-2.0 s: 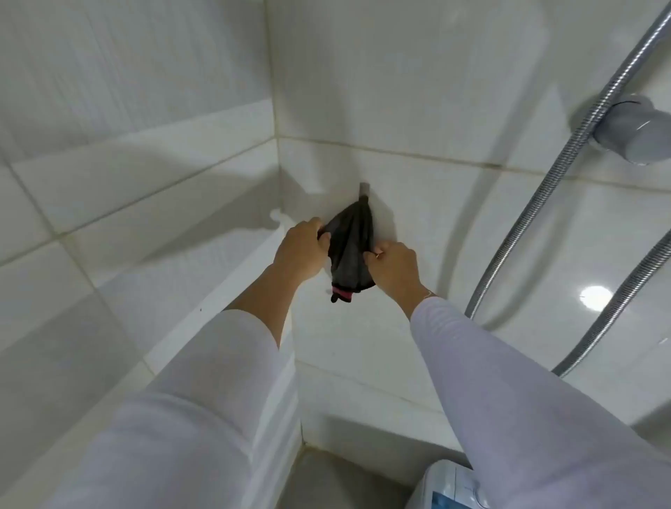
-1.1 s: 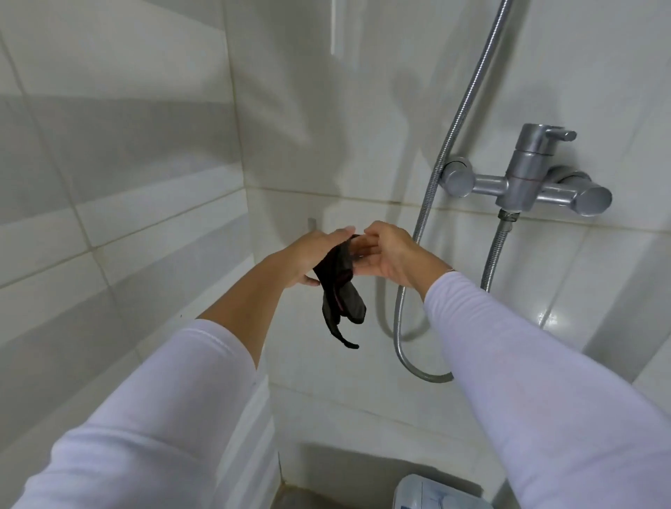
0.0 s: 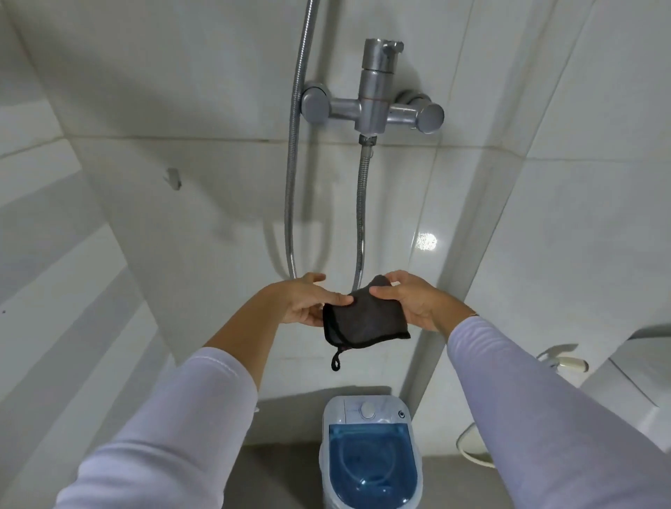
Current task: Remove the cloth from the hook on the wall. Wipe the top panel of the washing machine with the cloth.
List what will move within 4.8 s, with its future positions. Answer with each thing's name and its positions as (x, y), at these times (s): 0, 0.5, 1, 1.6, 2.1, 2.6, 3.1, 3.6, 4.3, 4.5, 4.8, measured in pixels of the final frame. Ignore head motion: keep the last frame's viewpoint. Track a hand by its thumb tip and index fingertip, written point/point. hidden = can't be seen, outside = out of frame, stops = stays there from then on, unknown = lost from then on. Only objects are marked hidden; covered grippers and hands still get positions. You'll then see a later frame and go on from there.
dark gray and red cloth: (366, 317) (391, 392) (387, 412) (417, 439) (450, 435) (408, 405) (396, 402) (399, 410) (408, 418) (400, 418) (400, 422)
left hand: (351, 303)/(332, 284) (379, 386)/(377, 375) (372, 403)/(368, 398) (408, 435)/(392, 420) (382, 449)/(372, 441) (370, 449)/(359, 433) (368, 445)/(364, 437) (369, 449)/(361, 430) stops
right hand: (367, 293)/(369, 285) (398, 393)/(396, 386) (390, 413)/(383, 408) (417, 440)/(406, 432) (450, 431)/(441, 422) (410, 412)/(408, 399) (405, 407)/(392, 394) (411, 415)/(393, 410) (413, 422)/(408, 414) (405, 421)/(397, 409) (406, 422)/(391, 415)

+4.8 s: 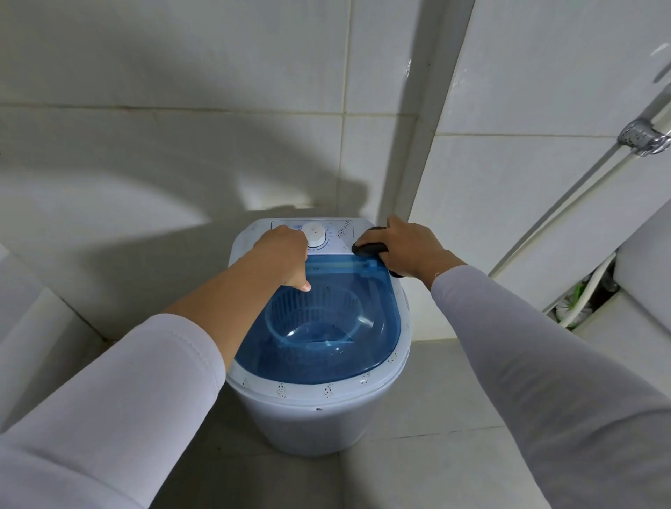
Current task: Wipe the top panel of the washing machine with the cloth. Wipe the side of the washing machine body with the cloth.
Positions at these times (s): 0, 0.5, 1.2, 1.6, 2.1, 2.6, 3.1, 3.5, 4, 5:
dark gray and red cloth: (371, 249) (403, 268) (439, 297) (413, 305) (417, 359) (422, 363) (371, 403) (308, 421) (336, 388) (239, 365)
left hand: (312, 285)/(299, 257) (310, 285)/(300, 268) (308, 283)/(293, 255) (304, 330)/(290, 276) (306, 329)/(286, 284) (296, 340)/(280, 295) (294, 350)/(278, 301) (278, 327)/(280, 295) (239, 294)/(243, 267) (301, 389)/(213, 356)
right hand: (383, 244)/(356, 239) (410, 264)/(383, 253) (445, 289)/(418, 283) (418, 300)/(399, 294) (422, 357)/(401, 341) (423, 355)/(415, 339) (372, 387)/(373, 380) (305, 398)/(310, 389) (313, 382)/(305, 367) (271, 342)/(251, 386)

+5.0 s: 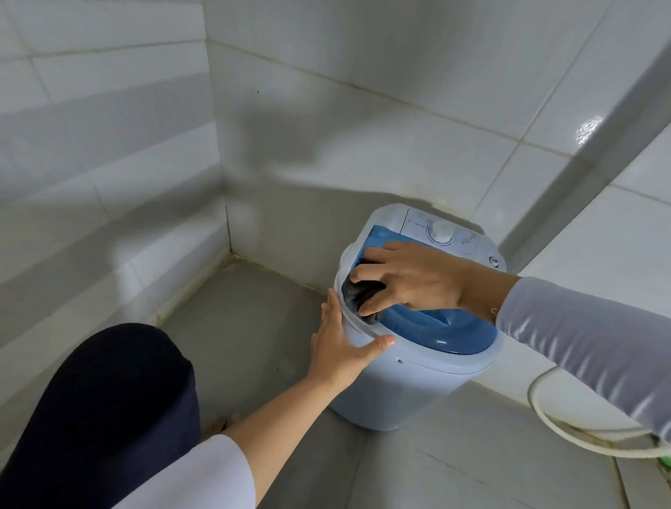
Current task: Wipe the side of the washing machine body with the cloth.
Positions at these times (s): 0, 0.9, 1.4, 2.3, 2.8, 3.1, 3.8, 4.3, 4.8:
dark gray and red cloth: (363, 293) (343, 253) (346, 270) (351, 248) (360, 240) (370, 223) (385, 214) (382, 208) (394, 197)
left hand: (399, 334)/(336, 283) (389, 331)/(331, 285) (382, 321)/(333, 276) (361, 294)/(341, 251) (359, 290)/(342, 251) (359, 290)/(342, 250) (360, 249)/(358, 227) stops
right hand: (392, 289)/(365, 311) (373, 254)/(342, 268) (375, 272)/(343, 283) (373, 244)/(347, 259) (377, 243)/(354, 249) (382, 221)/(363, 226) (387, 233)/(379, 230) (395, 217)/(382, 222) (397, 196)/(385, 200)

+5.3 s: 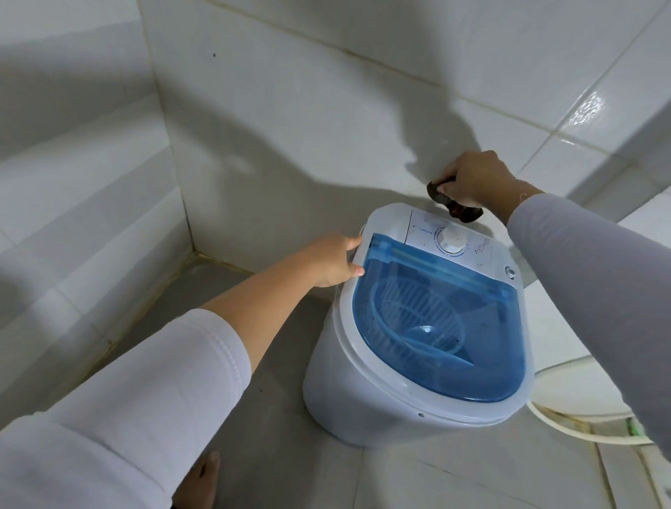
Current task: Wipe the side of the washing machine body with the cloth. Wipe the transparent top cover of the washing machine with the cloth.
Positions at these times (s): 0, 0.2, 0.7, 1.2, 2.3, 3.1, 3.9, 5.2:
dark gray and red cloth: (455, 204) (434, 213) (419, 230) (421, 246) (442, 215) (488, 261) (525, 260) (490, 273)
left hand: (362, 267)/(360, 232) (362, 267)/(360, 232) (363, 268)/(360, 231) (363, 269)/(361, 231) (386, 248)/(397, 213) (394, 241)/(399, 214) stops
right hand: (447, 188)/(436, 186) (426, 189)/(426, 196) (406, 215)/(413, 214) (420, 241)/(410, 239) (455, 211)/(430, 214) (477, 237)/(473, 232) (513, 241)/(493, 240) (488, 268)/(471, 261)

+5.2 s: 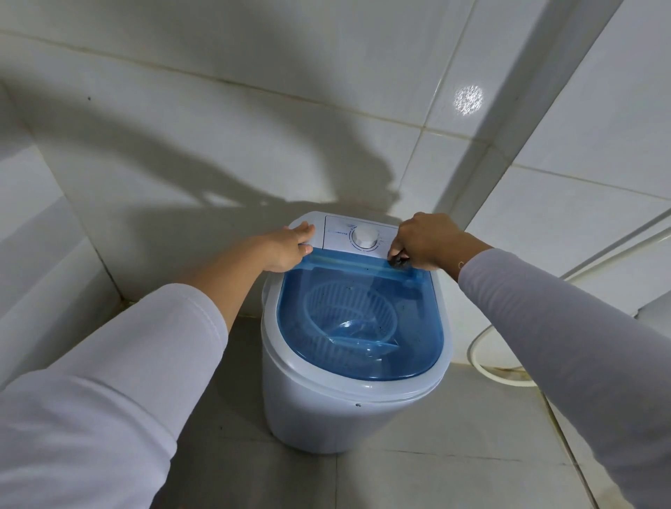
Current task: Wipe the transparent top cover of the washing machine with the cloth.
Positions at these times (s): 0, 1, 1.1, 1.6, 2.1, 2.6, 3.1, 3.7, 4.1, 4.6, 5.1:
dark gray and red cloth: (402, 259) (303, 243) (305, 242) (325, 253) (378, 269) (442, 299) (293, 271) (294, 274) (330, 276) (402, 287) (415, 269)
left hand: (308, 245)/(312, 223) (300, 330)/(266, 285) (299, 330)/(265, 285) (297, 330)/(274, 291) (300, 331)/(274, 291) (298, 330)/(276, 296) (304, 340)/(263, 294) (302, 340)/(264, 293) (303, 342)/(265, 293) (304, 343)/(272, 296) (303, 341)/(272, 302)
right hand: (398, 255)/(384, 252) (289, 261)/(281, 236) (296, 264)/(285, 238) (339, 268)/(310, 251) (393, 277)/(360, 268) (443, 297)/(426, 288) (319, 268)/(288, 262) (297, 289)/(286, 265) (337, 293)/(326, 269) (411, 304)/(395, 286) (425, 282)/(409, 258)

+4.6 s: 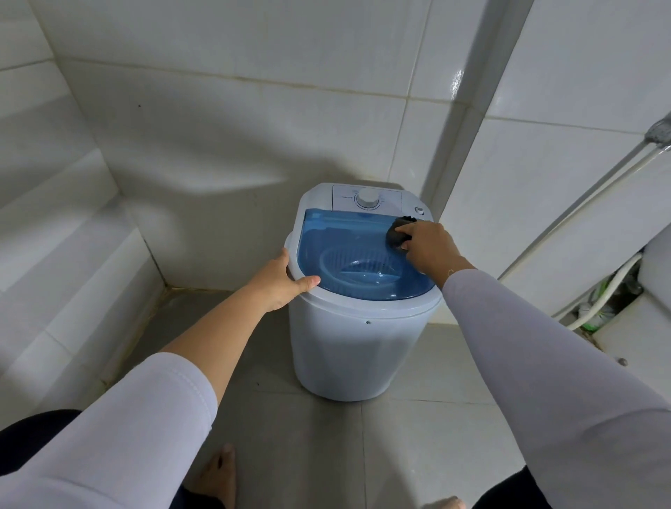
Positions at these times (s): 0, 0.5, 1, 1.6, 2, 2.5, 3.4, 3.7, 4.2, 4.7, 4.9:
dark gray and red cloth: (401, 233) (408, 212) (308, 242) (386, 246) (430, 253) (329, 237) (366, 280) (392, 278) (451, 269) (360, 242) (355, 243)
left hand: (321, 276)/(292, 247) (320, 276)/(292, 252) (325, 280)/(284, 246) (325, 282)/(293, 248) (325, 282)/(296, 250) (317, 285)/(286, 246) (331, 284)/(286, 246) (334, 287)/(296, 251) (334, 288)/(295, 247) (329, 278)/(290, 240) (330, 278)/(288, 239)
right hand: (409, 245)/(395, 234) (418, 221)/(403, 205) (321, 251)/(299, 238) (393, 259)/(378, 238) (443, 264)/(423, 251) (344, 242)/(321, 223) (381, 294)/(352, 274) (403, 294)/(378, 273) (458, 279)/(442, 262) (368, 256)/(358, 238) (364, 264)/(359, 254)

